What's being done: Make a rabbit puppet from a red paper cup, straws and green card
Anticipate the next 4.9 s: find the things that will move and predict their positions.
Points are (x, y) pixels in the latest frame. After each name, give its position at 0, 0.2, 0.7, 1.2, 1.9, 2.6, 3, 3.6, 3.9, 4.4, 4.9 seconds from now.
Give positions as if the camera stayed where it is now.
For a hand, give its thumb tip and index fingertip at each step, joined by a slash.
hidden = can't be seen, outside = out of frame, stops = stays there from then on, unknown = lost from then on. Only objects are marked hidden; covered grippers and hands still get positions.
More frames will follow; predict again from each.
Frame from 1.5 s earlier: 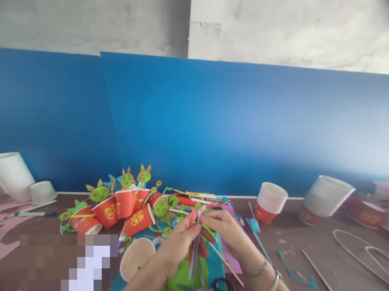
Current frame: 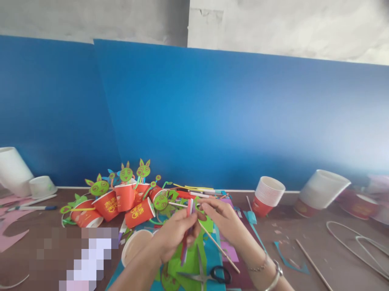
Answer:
bunch of red, white and purple straws: (187, 229) (183, 223) (179, 218) (177, 217) (173, 214) (181, 208) (182, 210) (185, 214) (185, 214) (183, 218) (195, 236)
black-handled scissors: (205, 276) (205, 276) (199, 278) hidden hidden (225, 229) (229, 236) (224, 238) (222, 236) (214, 227) (200, 249)
left hand: (203, 212)/(203, 220) (195, 205)/(197, 209) (192, 201)/(193, 206) (189, 199)/(190, 204) (185, 197)/(186, 203) (196, 204)/(193, 213) (197, 207)/(194, 217) (197, 213)/(192, 228) (198, 213)/(192, 227) (201, 207)/(199, 212) (208, 221)/(208, 222)
right hand: (203, 205)/(197, 211) (212, 254)/(207, 252) (220, 268)/(208, 265) (221, 275)/(211, 271) (219, 264)/(211, 268) (228, 210)/(213, 210) (210, 235)/(206, 215) (204, 239)/(200, 225) (206, 240)/(200, 228) (212, 234)/(213, 228) (212, 229)/(209, 237)

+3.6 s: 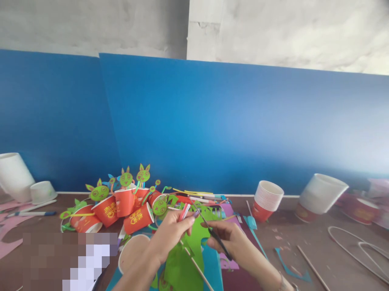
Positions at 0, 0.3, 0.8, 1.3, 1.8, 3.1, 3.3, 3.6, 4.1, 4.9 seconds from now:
bunch of red, white and purple straws: (184, 217) (183, 218) (181, 221) (193, 240) (201, 255) (200, 252) (187, 259) (170, 263) (169, 261) (175, 224)
black-handled scissors: (213, 234) (211, 232) (209, 229) (211, 266) stops
roll of clear tape: (156, 242) (156, 242) (156, 242) (156, 242) (156, 242) (156, 242) (156, 242) (156, 242) (156, 240) (193, 222)
left hand: (195, 217)/(190, 232) (196, 217)/(190, 231) (198, 210)/(198, 215) (206, 225)/(206, 226) (217, 240)/(216, 246) (212, 243)/(210, 262) (194, 256)/(197, 274) (174, 262)/(180, 278) (172, 262)/(179, 275) (179, 207)/(185, 207)
right hand: (202, 242)/(199, 229) (203, 244)/(199, 233) (211, 239)/(212, 232) (211, 234)/(208, 242) (207, 226)/(211, 243) (201, 234)/(200, 237) (188, 227)/(181, 229) (159, 253)/(152, 238) (156, 248)/(153, 245) (200, 235)/(194, 224)

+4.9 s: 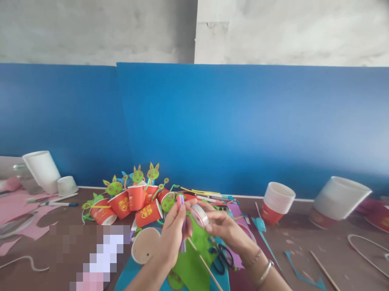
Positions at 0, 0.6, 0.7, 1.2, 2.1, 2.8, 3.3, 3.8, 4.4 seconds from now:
bunch of red, white and purple straws: (182, 218) (188, 212) (185, 210) (185, 208) (198, 220) stops
roll of clear tape: (199, 216) (199, 221) (198, 221) (197, 225) (200, 230) stops
left hand: (187, 203)/(192, 203) (192, 211)/(197, 211) (194, 208)/(198, 213) (191, 210)/(195, 210) (193, 226)/(199, 217) (191, 224)/(198, 216) (191, 224)/(198, 216) (191, 226)/(201, 219) (192, 225)/(199, 216)
right hand: (206, 230)/(201, 220) (195, 224)/(194, 228) (196, 223)/(195, 235) (200, 228)/(199, 242) (200, 229)/(193, 238) (197, 228)/(191, 226) (200, 233)/(194, 241) (205, 226)/(202, 244) (196, 229)/(195, 243)

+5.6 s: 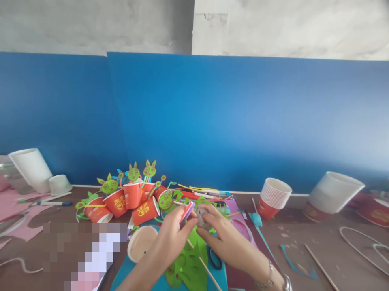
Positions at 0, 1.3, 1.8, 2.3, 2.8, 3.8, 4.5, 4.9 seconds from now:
bunch of red, white and purple straws: (187, 213) (183, 208) (187, 211) (189, 233) (191, 242) (198, 227) (197, 225) (197, 224)
roll of clear tape: (204, 219) (200, 220) (210, 228) (209, 229) (207, 232) hidden (206, 229) (207, 227)
left hand: (195, 216)/(194, 219) (193, 209)/(189, 217) (198, 211)/(196, 222) (206, 219)/(200, 227) (211, 225)/(204, 238) (202, 223)/(203, 236) (205, 220)/(203, 239) (206, 220)/(202, 240)
right hand: (200, 229)/(196, 227) (198, 222)/(195, 214) (208, 222)/(205, 226) (205, 218)/(204, 224) (205, 225)/(204, 229) (202, 218)/(206, 229) (205, 219)/(200, 212) (205, 221)/(198, 212)

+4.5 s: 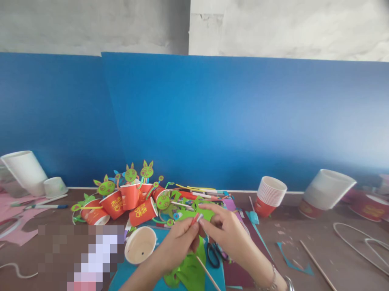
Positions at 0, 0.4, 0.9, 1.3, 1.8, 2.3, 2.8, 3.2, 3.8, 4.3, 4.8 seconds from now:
bunch of red, white and purple straws: (194, 225) (194, 224) (193, 221) (195, 221) (193, 219) (202, 232) (196, 224) (188, 213) (182, 234) (200, 248) (199, 243)
roll of clear tape: (203, 229) (204, 226) (206, 224) (206, 224) (202, 220) (199, 218) (201, 226) (206, 230) (205, 228) (197, 222) (197, 221)
left hand: (202, 219)/(200, 238) (203, 219)/(199, 239) (200, 217)/(196, 235) (198, 222)/(201, 231) (197, 213)/(195, 234) (208, 225)/(206, 252) (197, 221)/(195, 243) (189, 208)/(186, 223) (196, 213)/(197, 234) (212, 235)/(208, 267) (210, 231)/(205, 260)
right hand: (202, 219)/(197, 211) (202, 221)/(195, 212) (202, 220)/(196, 208) (202, 223)/(202, 223) (200, 222)/(198, 213) (209, 204)/(198, 208) (205, 215)/(195, 204) (202, 230)/(194, 223) (201, 222)/(196, 231) (206, 214)/(194, 209) (206, 219)/(197, 207)

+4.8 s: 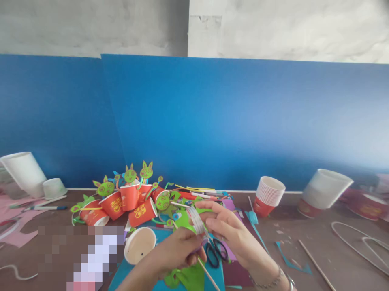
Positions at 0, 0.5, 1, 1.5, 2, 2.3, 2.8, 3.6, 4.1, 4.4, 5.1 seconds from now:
bunch of red, white and purple straws: (198, 242) (188, 219) (189, 217) (185, 211) (193, 224) (197, 235) (193, 229) (186, 213) (187, 215) (188, 218) (184, 220)
roll of clear tape: (196, 221) (198, 223) (200, 225) (200, 221) (198, 218) (194, 217) (194, 220) (201, 223) (206, 228) (208, 231) (190, 238)
left hand: (209, 231)/(204, 260) (192, 214)/(188, 230) (192, 211)/(189, 225) (188, 206)/(186, 218) (198, 217)/(193, 227) (205, 230)/(194, 236) (206, 227)/(202, 237) (192, 210)/(189, 219) (191, 212)/(192, 219) (189, 216)/(190, 227) (191, 217)/(190, 224)
right hand: (205, 218)/(196, 206) (197, 225)/(196, 220) (198, 228)/(197, 223) (202, 223)/(195, 209) (196, 229)/(187, 209) (205, 219)/(193, 207) (199, 217)/(194, 203) (199, 226)/(197, 214) (205, 226)/(202, 214) (205, 228)/(201, 214) (216, 229)/(210, 221)

